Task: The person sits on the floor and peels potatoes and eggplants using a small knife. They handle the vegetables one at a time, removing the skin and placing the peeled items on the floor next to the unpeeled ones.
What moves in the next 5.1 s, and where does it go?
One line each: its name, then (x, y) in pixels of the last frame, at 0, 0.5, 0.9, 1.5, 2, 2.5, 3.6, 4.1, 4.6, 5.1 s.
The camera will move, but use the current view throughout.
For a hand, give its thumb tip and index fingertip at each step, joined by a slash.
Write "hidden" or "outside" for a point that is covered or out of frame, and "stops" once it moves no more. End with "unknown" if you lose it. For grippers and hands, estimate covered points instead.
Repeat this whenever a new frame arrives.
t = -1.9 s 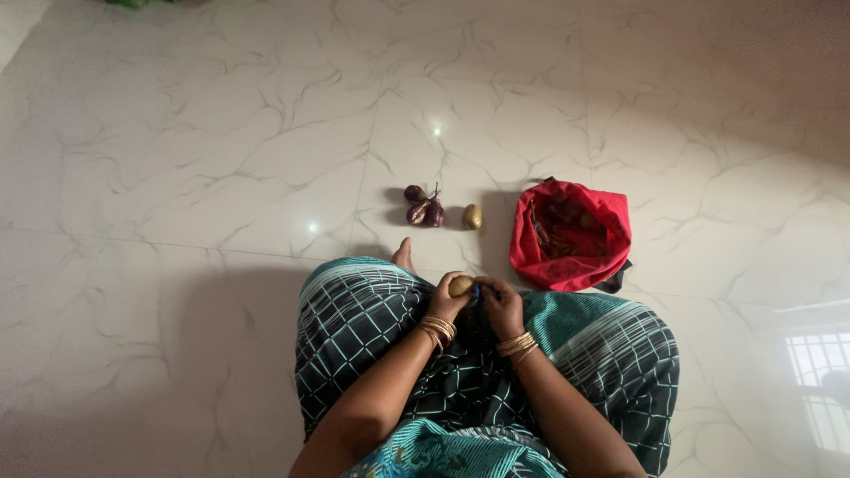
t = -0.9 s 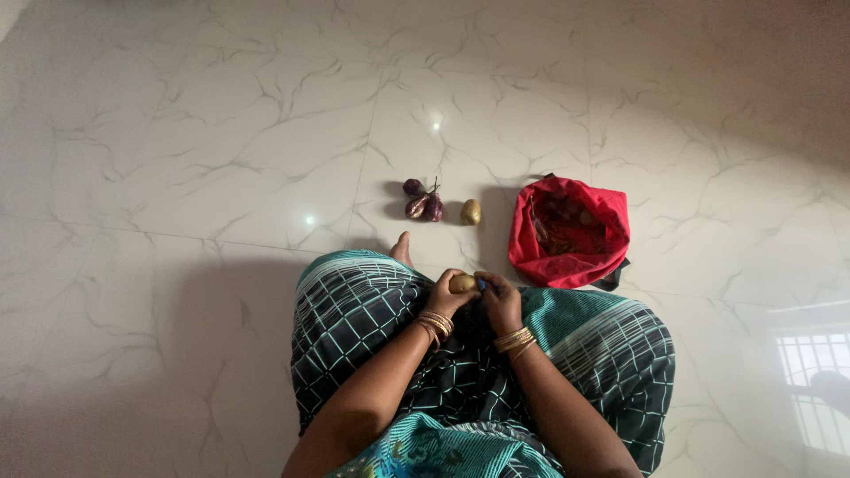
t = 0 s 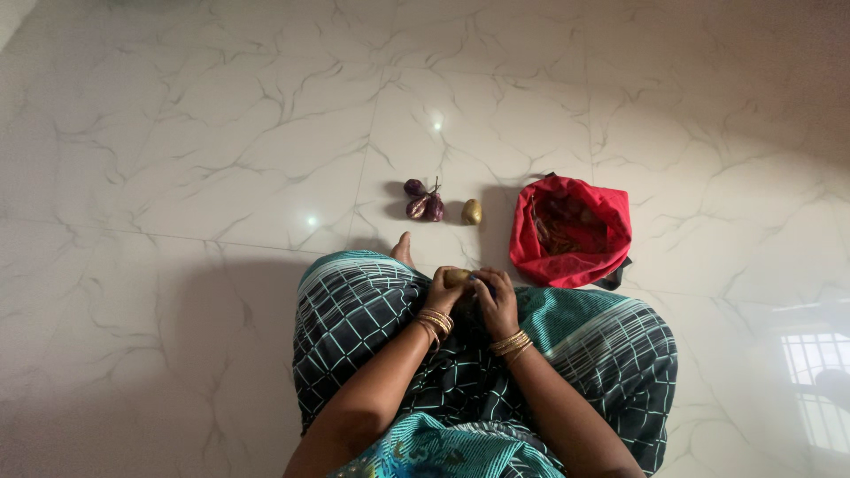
brown potato: (457, 279) (465, 285) (462, 290) (466, 292) (456, 282) (453, 280) (469, 289) (475, 291) (468, 289) (466, 282)
left hand: (472, 280)/(459, 268) (471, 281)/(462, 273) (460, 272)/(457, 273) (472, 281)/(461, 272) (464, 277)/(457, 271) (464, 276)/(451, 263) (475, 281)/(468, 273) (477, 289)/(471, 280) (477, 292)/(466, 277) (472, 285)/(462, 274)

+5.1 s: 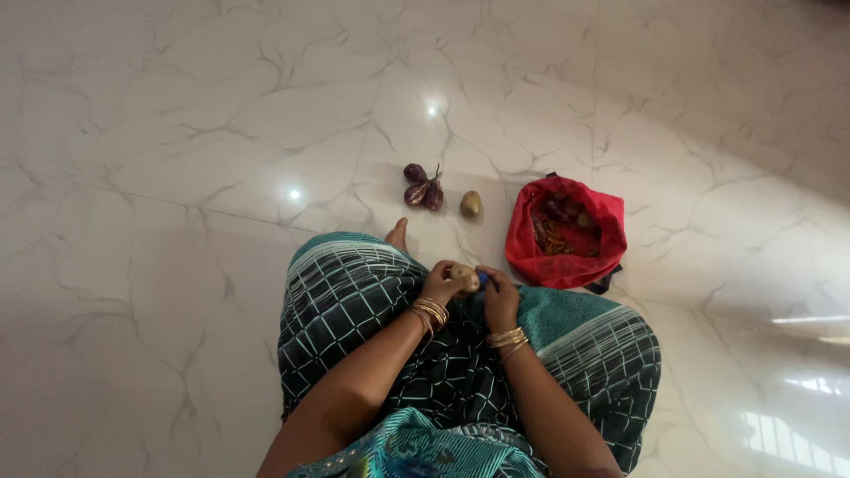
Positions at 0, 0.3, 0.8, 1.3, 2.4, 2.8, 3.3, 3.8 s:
left hand: (469, 280)/(460, 268) (462, 273)/(448, 261) (469, 282)/(451, 255) (464, 284)/(457, 258) (455, 268)/(452, 268) (459, 272)/(453, 271) (462, 275)/(454, 268) (467, 287)/(463, 273)
right hand: (488, 282)/(482, 270) (481, 284)/(477, 272) (481, 284)/(478, 271) (483, 284)/(476, 274) (471, 286)/(472, 276) (477, 280)/(473, 273) (479, 282)/(474, 271) (485, 282)/(476, 273)

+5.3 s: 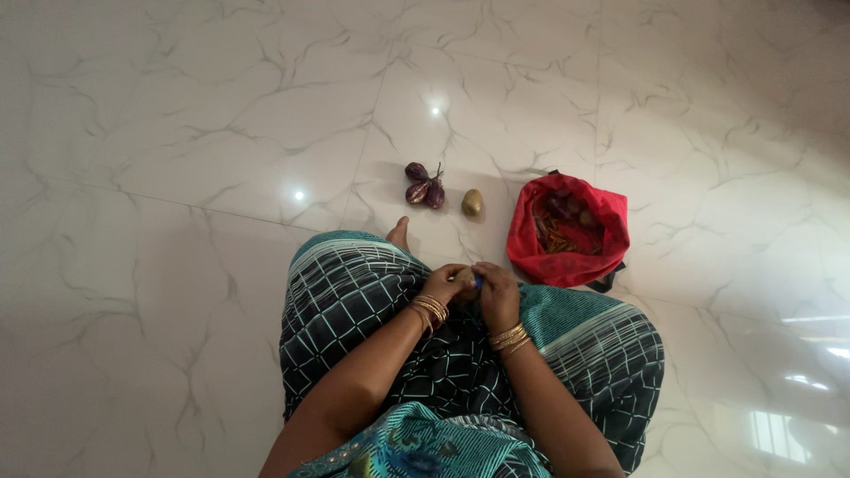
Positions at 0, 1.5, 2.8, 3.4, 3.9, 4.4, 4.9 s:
brown potato: (466, 280) (466, 279) (459, 276) (461, 278) (453, 272) (449, 268) (443, 269)
small blue knife: (479, 281) (485, 277) (480, 275) (484, 272) (471, 276) (464, 279) (460, 276)
left hand: (472, 283)/(470, 271) (471, 284)/(467, 266) (464, 277)/(454, 261) (463, 276)/(456, 265) (447, 259)/(447, 260) (440, 257)/(440, 255) (431, 255)/(436, 257)
right hand: (486, 279)/(477, 268) (485, 291)/(479, 263) (478, 286)/(476, 265) (484, 281)/(483, 259) (480, 283)/(473, 261) (474, 296)/(466, 273) (458, 301)/(457, 280)

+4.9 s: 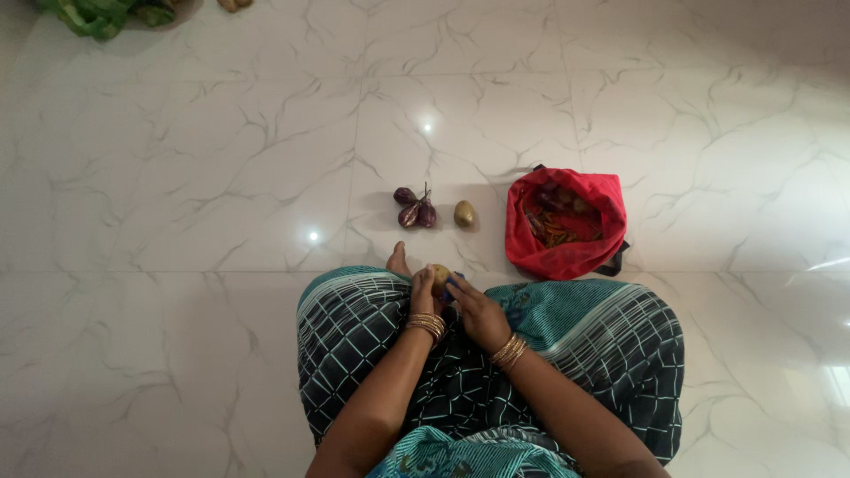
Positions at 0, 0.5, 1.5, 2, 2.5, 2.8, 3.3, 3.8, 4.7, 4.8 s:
brown potato: (440, 278) (443, 282) (458, 280) (464, 278) (468, 280) (459, 273) (457, 277) (461, 281) (463, 282) (457, 277)
small blue knife: (453, 281) (451, 288) (472, 280) (479, 278) (484, 280) (469, 281) stops
left hand: (425, 266)/(432, 267) (435, 268)/(440, 267) (452, 268)/(455, 264) (461, 278)/(460, 265) (470, 287)/(466, 267) (461, 277)/(457, 262) (460, 280)/(457, 269) (469, 290)/(459, 266) (474, 294)/(463, 267) (468, 289)/(457, 263)
right hand: (456, 306)/(450, 286) (461, 300)/(453, 277) (476, 289)/(469, 266) stops

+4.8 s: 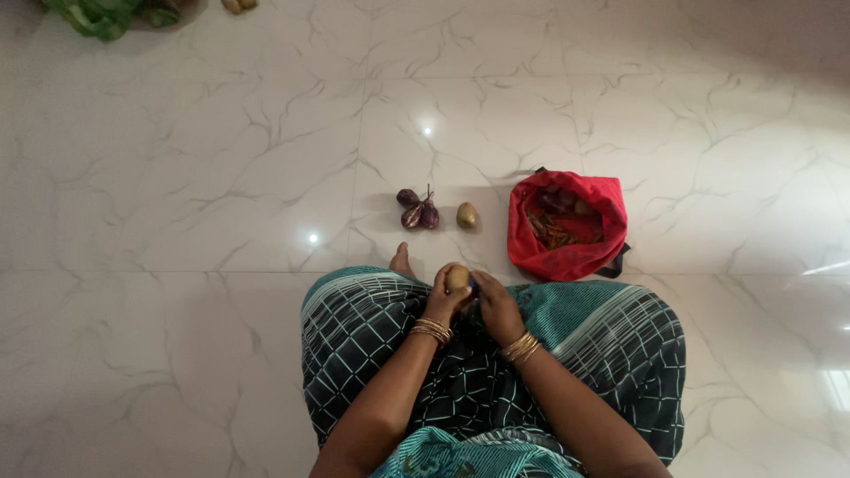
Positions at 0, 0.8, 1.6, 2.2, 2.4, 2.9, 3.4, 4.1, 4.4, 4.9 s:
brown potato: (457, 279) (463, 290) (468, 297) (458, 286) (465, 290) (469, 291) (466, 286) (470, 289) (460, 287) (462, 262)
left hand: (468, 291)/(457, 266) (472, 292)/(471, 274) (465, 284)/(464, 281) (460, 281)/(460, 272) (467, 286)/(463, 273) (470, 285)/(469, 273) (470, 293)/(467, 271) (468, 299)/(467, 273) (468, 299)/(466, 273) (461, 264)/(461, 250)
right hand: (482, 290)/(474, 271) (485, 293)/(475, 279) (484, 293)/(474, 279) (480, 296)/(469, 278) (486, 290)/(477, 276) (487, 294)/(478, 276) (486, 291)/(477, 274) (486, 290)/(477, 276) (483, 290)/(475, 275) (461, 282)/(468, 248)

